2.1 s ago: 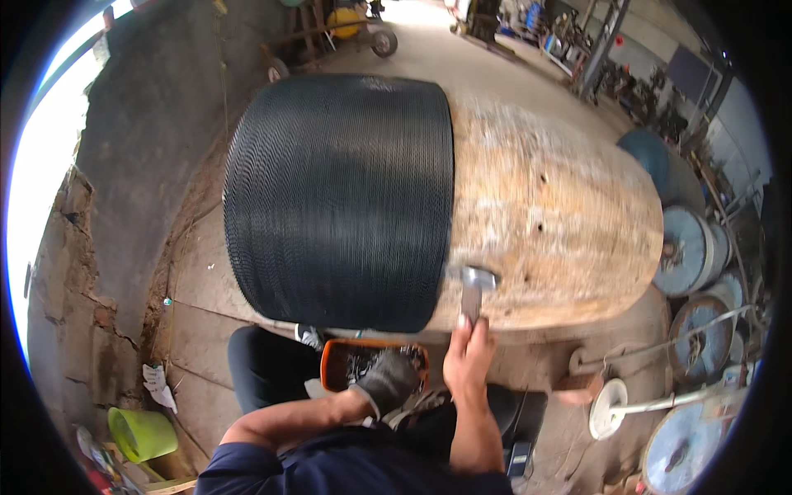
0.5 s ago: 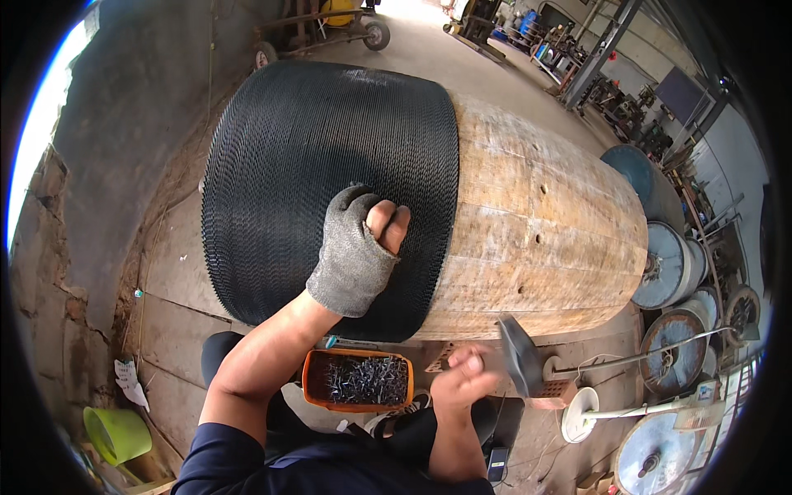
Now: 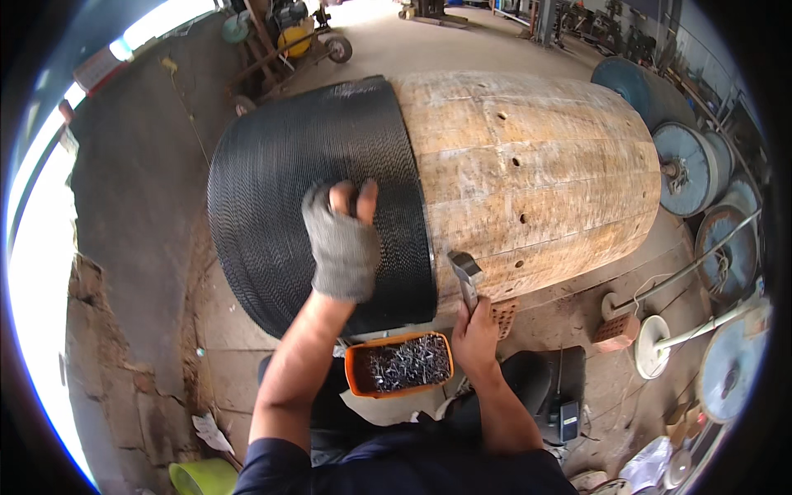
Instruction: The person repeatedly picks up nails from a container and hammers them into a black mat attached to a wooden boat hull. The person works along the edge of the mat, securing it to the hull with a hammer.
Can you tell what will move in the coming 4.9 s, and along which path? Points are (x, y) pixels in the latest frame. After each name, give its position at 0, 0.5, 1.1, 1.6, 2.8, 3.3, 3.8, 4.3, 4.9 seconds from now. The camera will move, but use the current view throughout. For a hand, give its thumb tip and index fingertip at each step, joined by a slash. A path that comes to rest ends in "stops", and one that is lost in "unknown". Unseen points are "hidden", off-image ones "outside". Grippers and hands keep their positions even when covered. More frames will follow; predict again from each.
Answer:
steel hammer: (467, 273) (464, 282) (464, 266) (531, 331) (472, 270) (502, 298) (460, 265) (473, 283) (460, 273)
left hand: (362, 214)/(373, 186) (422, 274)/(430, 234) (432, 276)/(418, 234) (435, 374)/(430, 365) (368, 253)/(374, 223) (369, 248)/(378, 222) (347, 228)/(355, 194) (422, 274)/(429, 238) (433, 272)/(420, 223)
right hand: (459, 306)/(474, 297) (462, 317)/(471, 309) (465, 310)/(472, 306) (483, 324)/(486, 318) (469, 308)/(477, 313) (475, 312)/(481, 312) (464, 304)/(473, 301) (470, 316)/(477, 315) (462, 313)/(472, 309)

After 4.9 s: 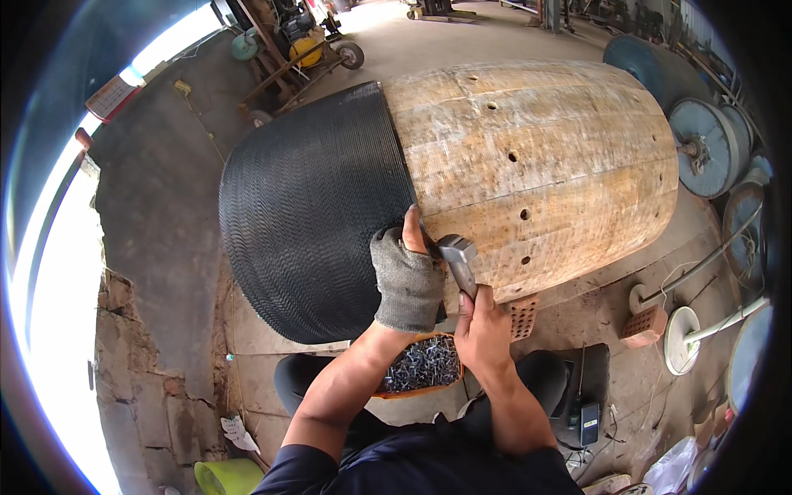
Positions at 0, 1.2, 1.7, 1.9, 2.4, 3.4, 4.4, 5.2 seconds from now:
steel hammer: (459, 257) (461, 258) (494, 282) (489, 263) (488, 274) (475, 281) (469, 265) (475, 279)
left hand: (432, 259)/(409, 207) (449, 365)/(447, 360) (453, 368)/(449, 363) (435, 345)/(436, 331) (355, 239)/(357, 211) (420, 270)/(426, 240) (429, 345)/(430, 327) (438, 369)/(433, 363)
right hand: (464, 300)/(475, 296) (472, 303)/(479, 302) (479, 320)/(481, 315) (474, 303)/(483, 302) (479, 307)/(484, 308) (474, 315)/(484, 308) (476, 304)/(482, 300) (471, 308)/(476, 305)

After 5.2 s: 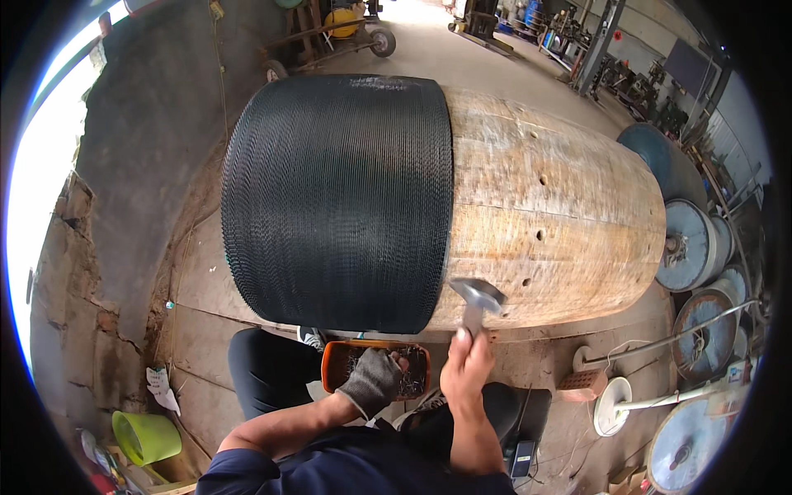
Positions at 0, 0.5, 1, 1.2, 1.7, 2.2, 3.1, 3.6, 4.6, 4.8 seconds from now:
steel hammer: (476, 302) (551, 384) (468, 284) (515, 336) (481, 276) (475, 298) (475, 286) (478, 287) (484, 305) (483, 306)
left hand: (401, 375)/(397, 368) (403, 368)/(402, 358) (382, 242)/(398, 227) (391, 226)/(410, 209) (388, 216)/(410, 194) (397, 226)/(424, 204) (439, 266)/(453, 226) (437, 289)/(440, 239) (406, 374)/(402, 369) (414, 365)/(416, 355)
right hand: (468, 329)/(469, 327) (495, 366)/(497, 352) (464, 322)/(470, 327) (479, 337)/(477, 340) (469, 308)/(473, 310) (463, 326)/(472, 323) (464, 323)/(472, 313) (471, 320)/(478, 312) (471, 336)/(466, 341) (469, 337)/(468, 343)

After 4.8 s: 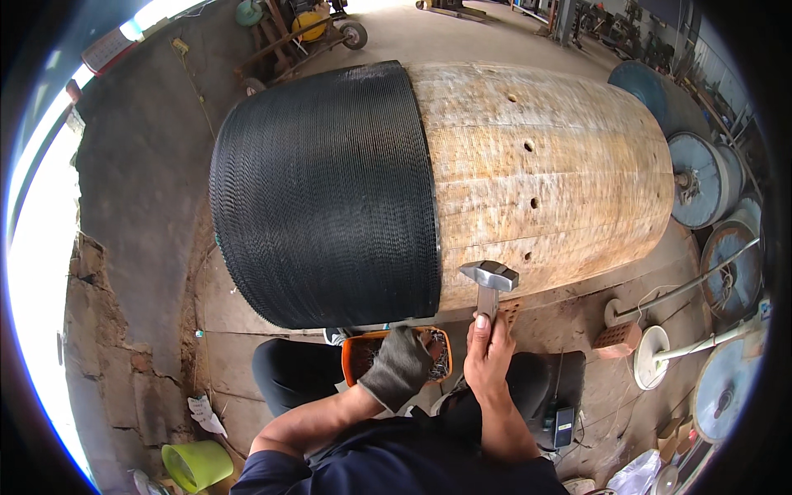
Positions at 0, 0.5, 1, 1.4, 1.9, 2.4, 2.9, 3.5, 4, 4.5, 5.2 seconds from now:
steel hammer: (489, 285) (483, 265) (479, 261) (473, 250) (467, 247) (496, 268) (570, 325) (482, 266) (538, 324) (477, 294) (469, 275)
left hand: (431, 354)/(431, 344) (424, 250)/(441, 217) (436, 247)/(434, 199) (438, 245)/(432, 196) (437, 344)/(445, 328) (436, 364)/(434, 357) (438, 363)/(438, 357) (399, 269)/(408, 243) (371, 219)/(381, 193) (423, 264)/(437, 245) (435, 270)/(435, 227)
right hand: (479, 318)/(480, 324) (476, 301)/(479, 300) (474, 294)/(482, 281) (473, 292)/(482, 286) (481, 287)/(488, 282) (489, 306)/(491, 303) (506, 326)/(504, 316) (476, 296)/(482, 297) (481, 307)/(490, 296) (477, 314)/(488, 307) (470, 312)/(478, 300)

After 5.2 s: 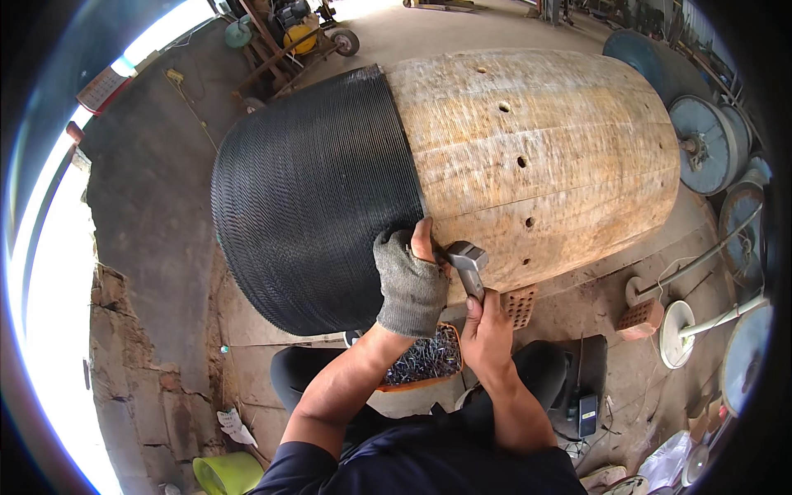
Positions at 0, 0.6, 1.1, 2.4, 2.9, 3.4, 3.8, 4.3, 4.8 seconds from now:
steel hammer: (468, 265) (481, 272) (564, 359) (479, 258) (495, 266) (551, 314) (536, 325) (478, 267) (471, 258)
left hand: (433, 263)/(424, 219) (439, 362)/(433, 352) (437, 359)/(436, 353) (380, 211)/(382, 186) (380, 203)/(380, 180) (378, 199)/(377, 172) (363, 178)/(367, 157) (421, 255)/(429, 228) (427, 251)/(424, 207)
right hand: (473, 303)/(480, 290) (479, 305)/(484, 298) (512, 354)/(507, 330) (473, 304)/(483, 302) (487, 303)/(490, 305) (487, 306)/(492, 302) (479, 297)/(490, 283) (476, 303)/(486, 302) (470, 300)/(478, 293)

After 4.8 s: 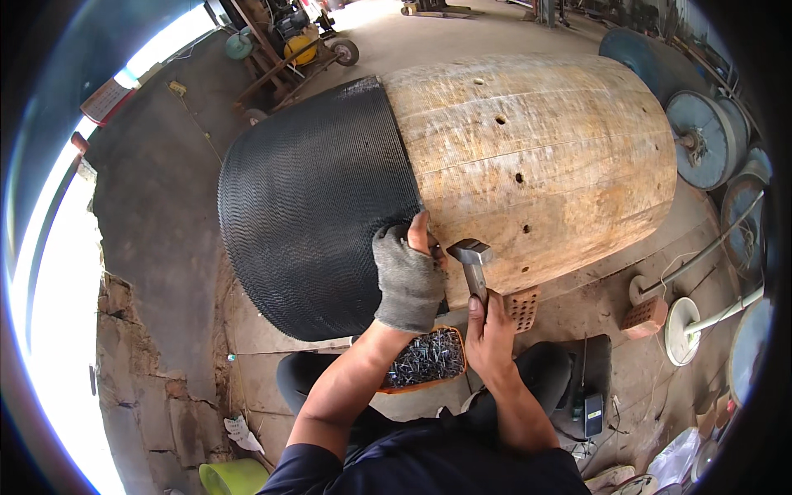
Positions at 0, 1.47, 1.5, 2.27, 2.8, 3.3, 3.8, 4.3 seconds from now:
steel hammer: (471, 260) (472, 264) (507, 283) (535, 311) (477, 259) (520, 284) (486, 272) (478, 275)
left hand: (428, 254)/(423, 212) (456, 344)/(454, 344) (456, 347)/(453, 346) (456, 354)/(450, 353) (440, 343)/(437, 339) (365, 219)/(373, 189) (371, 219)/(376, 196) (421, 260)/(427, 231)
right hand: (471, 301)/(479, 294) (473, 304)/(479, 300) (484, 312)/(486, 304) (492, 321)/(495, 310) (471, 298)/(481, 297) (478, 304)/(485, 292) (480, 311)/(490, 306) (475, 313)/(483, 309)

